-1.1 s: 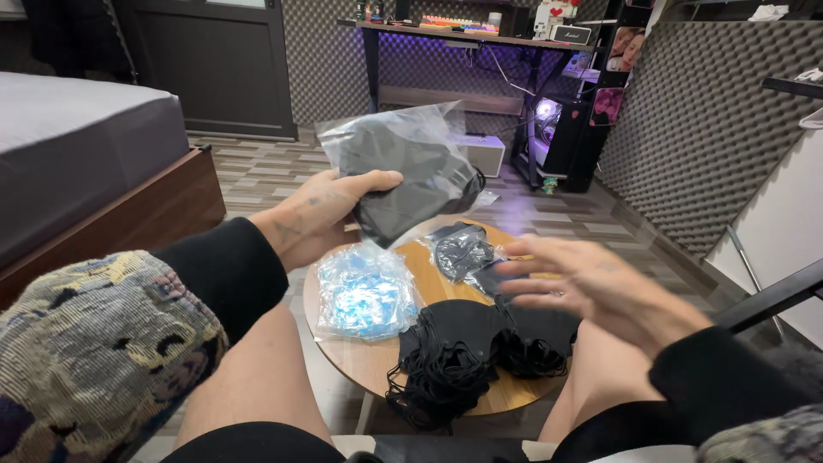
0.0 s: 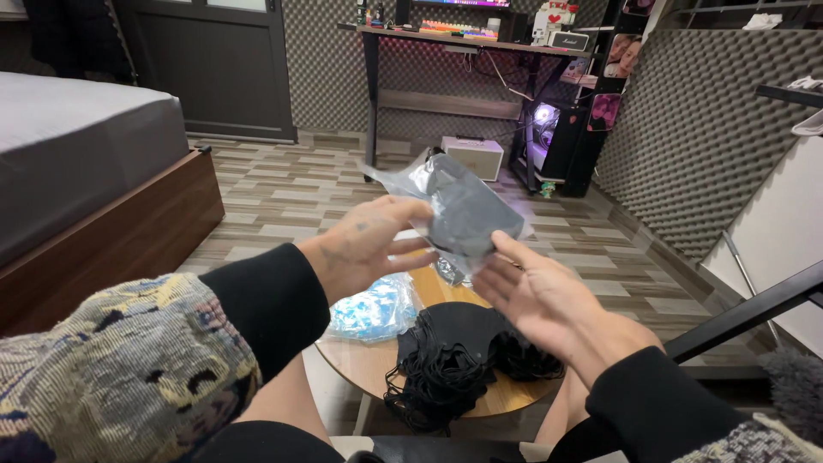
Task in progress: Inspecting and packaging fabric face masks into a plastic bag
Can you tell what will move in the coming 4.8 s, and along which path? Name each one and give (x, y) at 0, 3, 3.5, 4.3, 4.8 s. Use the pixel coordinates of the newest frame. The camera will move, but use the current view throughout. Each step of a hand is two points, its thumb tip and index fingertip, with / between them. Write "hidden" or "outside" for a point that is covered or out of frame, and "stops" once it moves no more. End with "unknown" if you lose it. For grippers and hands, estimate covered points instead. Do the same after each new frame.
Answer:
black fabric face mask: (457, 329) (457, 329) (457, 329) (481, 276) (416, 255)
left hand: (437, 213)/(432, 211) (331, 221)/(314, 249) (339, 239)/(341, 270) (390, 248)/(381, 271) (417, 243)/(413, 254)
right hand: (494, 231)/(487, 242) (744, 272)/(738, 277) (481, 313)/(487, 287) (506, 264)/(506, 265) (478, 262)/(478, 269)

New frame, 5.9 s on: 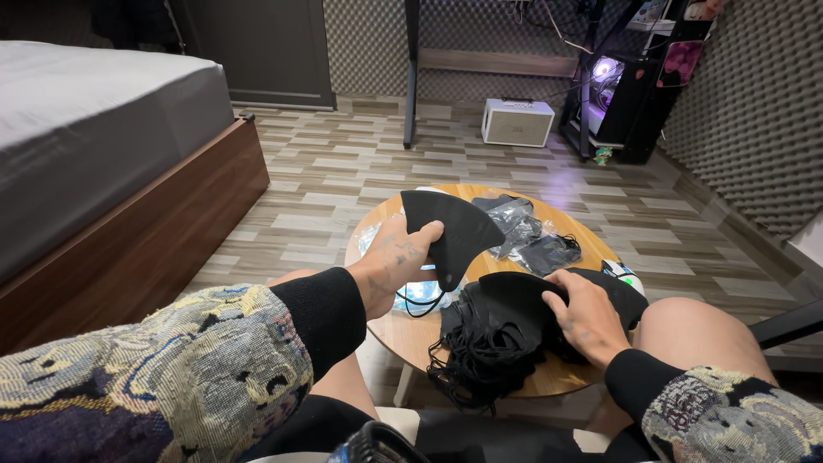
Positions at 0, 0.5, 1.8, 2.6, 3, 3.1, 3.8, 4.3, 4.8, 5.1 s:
black fabric face mask: (451, 233) (442, 235) (495, 237) (485, 236) (477, 246) (476, 250) (467, 236) (469, 239) (460, 235) (445, 224)
black fabric face mask: (517, 302) (529, 275) hidden hidden hidden hidden hidden hidden hidden hidden
black fabric face mask: hidden hidden (511, 307) (511, 307) (511, 307) (511, 307) (511, 307) (507, 293) (539, 269) hidden
left hand: (444, 223)/(435, 228) (433, 224)/(426, 226) (454, 179)/(458, 187) (442, 165)/(458, 179) (479, 217)/(476, 239) (483, 222)/(480, 242) (458, 208)/(460, 226) (461, 214)/(460, 230) (451, 211)/(447, 225) (441, 223)/(454, 229)
right hand: (546, 295)/(545, 283) (569, 254)/(558, 246) (525, 210)/(511, 215) (510, 218)/(497, 222) (490, 224)/(481, 227) (491, 228)/(482, 229) (508, 315)/(516, 286) (514, 306)/(530, 275) (557, 241)/(556, 240) (521, 241)/(525, 260)

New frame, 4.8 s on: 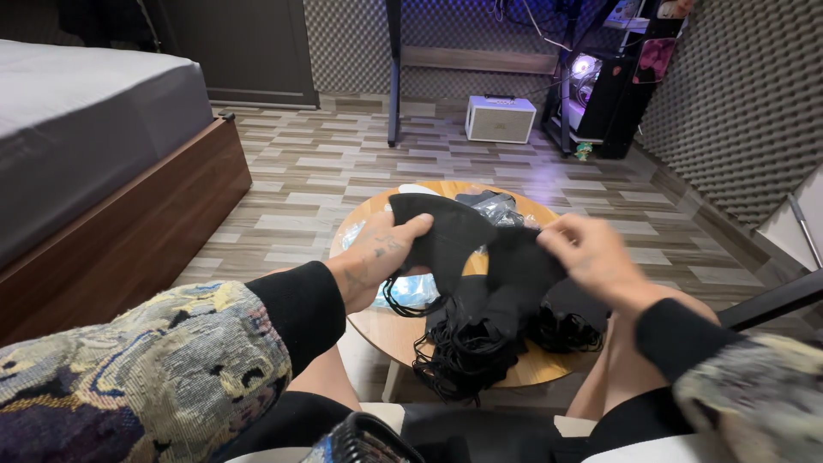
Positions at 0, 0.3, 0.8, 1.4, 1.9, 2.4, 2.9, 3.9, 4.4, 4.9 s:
black fabric face mask: (445, 235) (430, 225) (452, 230) (479, 238) (476, 236) (439, 233) (427, 237) (418, 226) hidden hidden
black fabric face mask: (521, 268) hidden (481, 232) hidden hidden hidden hidden hidden hidden hidden
black fabric face mask: hidden hidden hidden hidden (483, 302) (483, 302) (483, 302) (539, 267) (461, 236) (461, 236)
left hand: (437, 211)/(433, 225) (427, 223)/(440, 229) (459, 212)/(480, 237) (462, 192)/(461, 209) (440, 176)/(445, 184) (446, 230)/(436, 239) (429, 231)/(423, 238) (414, 226)/(423, 227) (449, 242)/(456, 242) (469, 216)/(470, 243)
right hand: (541, 237)/(540, 236) (505, 239)/(509, 257) (488, 221)/(496, 217) (496, 208)/(486, 212) (498, 210)/(485, 219) (507, 238)/(505, 248) (500, 309)/(510, 276) (559, 234)/(561, 248) (486, 215)/(497, 214) (479, 222)/(492, 226)

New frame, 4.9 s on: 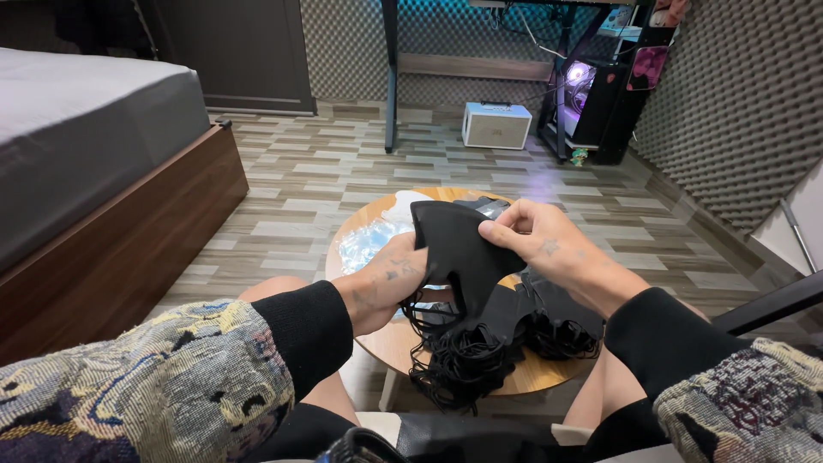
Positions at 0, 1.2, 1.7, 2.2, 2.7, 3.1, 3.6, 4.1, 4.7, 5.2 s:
black fabric face mask: hidden (477, 255) (461, 241) (441, 228) (437, 231) (439, 231) (436, 230) (425, 229) (450, 236) (470, 242)
black fabric face mask: (472, 309) (472, 309) (472, 309) (472, 309) (472, 309) (472, 309) (483, 289) hidden (455, 246) hidden
left hand: (472, 225)/(472, 251) (445, 197)/(450, 206) (461, 235)/(456, 245) (436, 220)/(436, 229) (433, 224)/(436, 233) (433, 225)/(436, 234) (430, 225)/(429, 233) (416, 232)/(425, 237) (478, 238)/(478, 251) (466, 212)/(476, 240)
right hand: (481, 230)/(493, 234) (495, 229)/(485, 244) (499, 204)/(483, 221) (493, 313)/(497, 293) (499, 305)/(506, 281) (503, 311)/(508, 284) (505, 282)/(513, 272) (553, 238)/(556, 262) (480, 220)/(490, 222) (491, 203)/(484, 215)

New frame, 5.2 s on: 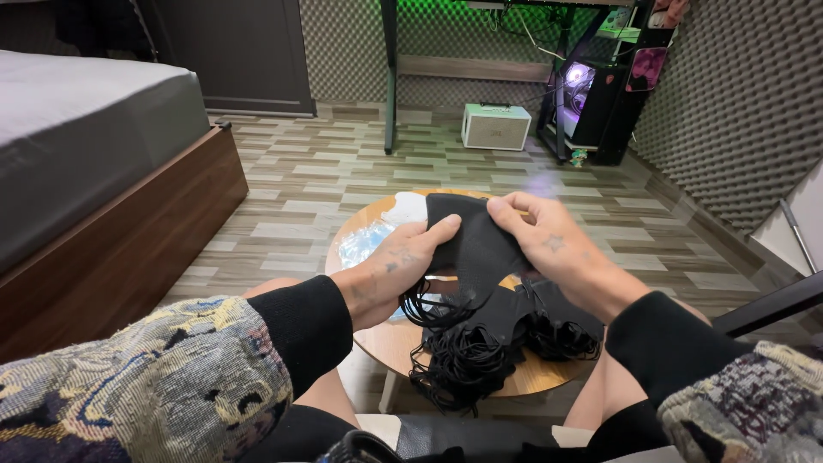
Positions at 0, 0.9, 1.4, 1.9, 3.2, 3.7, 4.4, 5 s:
black fabric face mask: (473, 242) (476, 250) (445, 240) (443, 237) hidden (479, 251) (477, 246) (472, 249)
black fabric face mask: (495, 314) (495, 314) (495, 314) (495, 314) (474, 252) hidden hidden hidden
left hand: (469, 211)/(478, 240) (479, 220)/(484, 244) (444, 225)/(441, 243) (442, 225)/(441, 244) (472, 247)/(468, 266) (471, 203)/(485, 244) (445, 191)/(452, 191) (469, 244)/(464, 261)
right hand: (493, 202)/(486, 214) (486, 211)/(476, 233) (487, 297)/(492, 289) (491, 316)/(500, 290) (485, 230)/(493, 229) (486, 220)/(495, 213) (498, 219)/(485, 231) (491, 210)/(482, 232)

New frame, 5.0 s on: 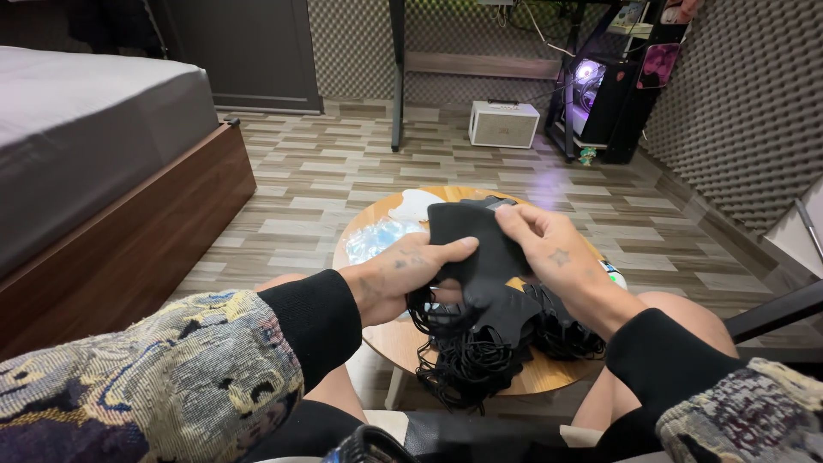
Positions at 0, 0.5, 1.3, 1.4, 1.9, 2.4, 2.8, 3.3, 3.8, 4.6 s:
black fabric face mask: (478, 248) (454, 238) (448, 237) (445, 237) (432, 237) (440, 234) (456, 238) (477, 243) (484, 240) (482, 237)
black fabric face mask: (499, 315) (499, 315) (494, 285) (503, 276) (559, 248) (547, 286) (503, 250) hidden hidden hidden
left hand: (476, 243)/(471, 260) (451, 229)/(447, 246) (446, 228)/(441, 246) (444, 227)/(439, 243) (434, 228)/(428, 242) (434, 231)/(443, 239) (492, 245)/(487, 261) (475, 198)/(487, 245) (449, 179)/(453, 188) (478, 199)/(481, 228)
right hand: (499, 209)/(489, 231) (488, 312)/(494, 296) (503, 299)/(515, 276) (506, 287)/(520, 265) (545, 248)/(570, 235) (521, 235)/(532, 264) (490, 213)/(495, 216) (489, 205)/(495, 203) (509, 201)/(508, 230) (504, 197)/(494, 221)

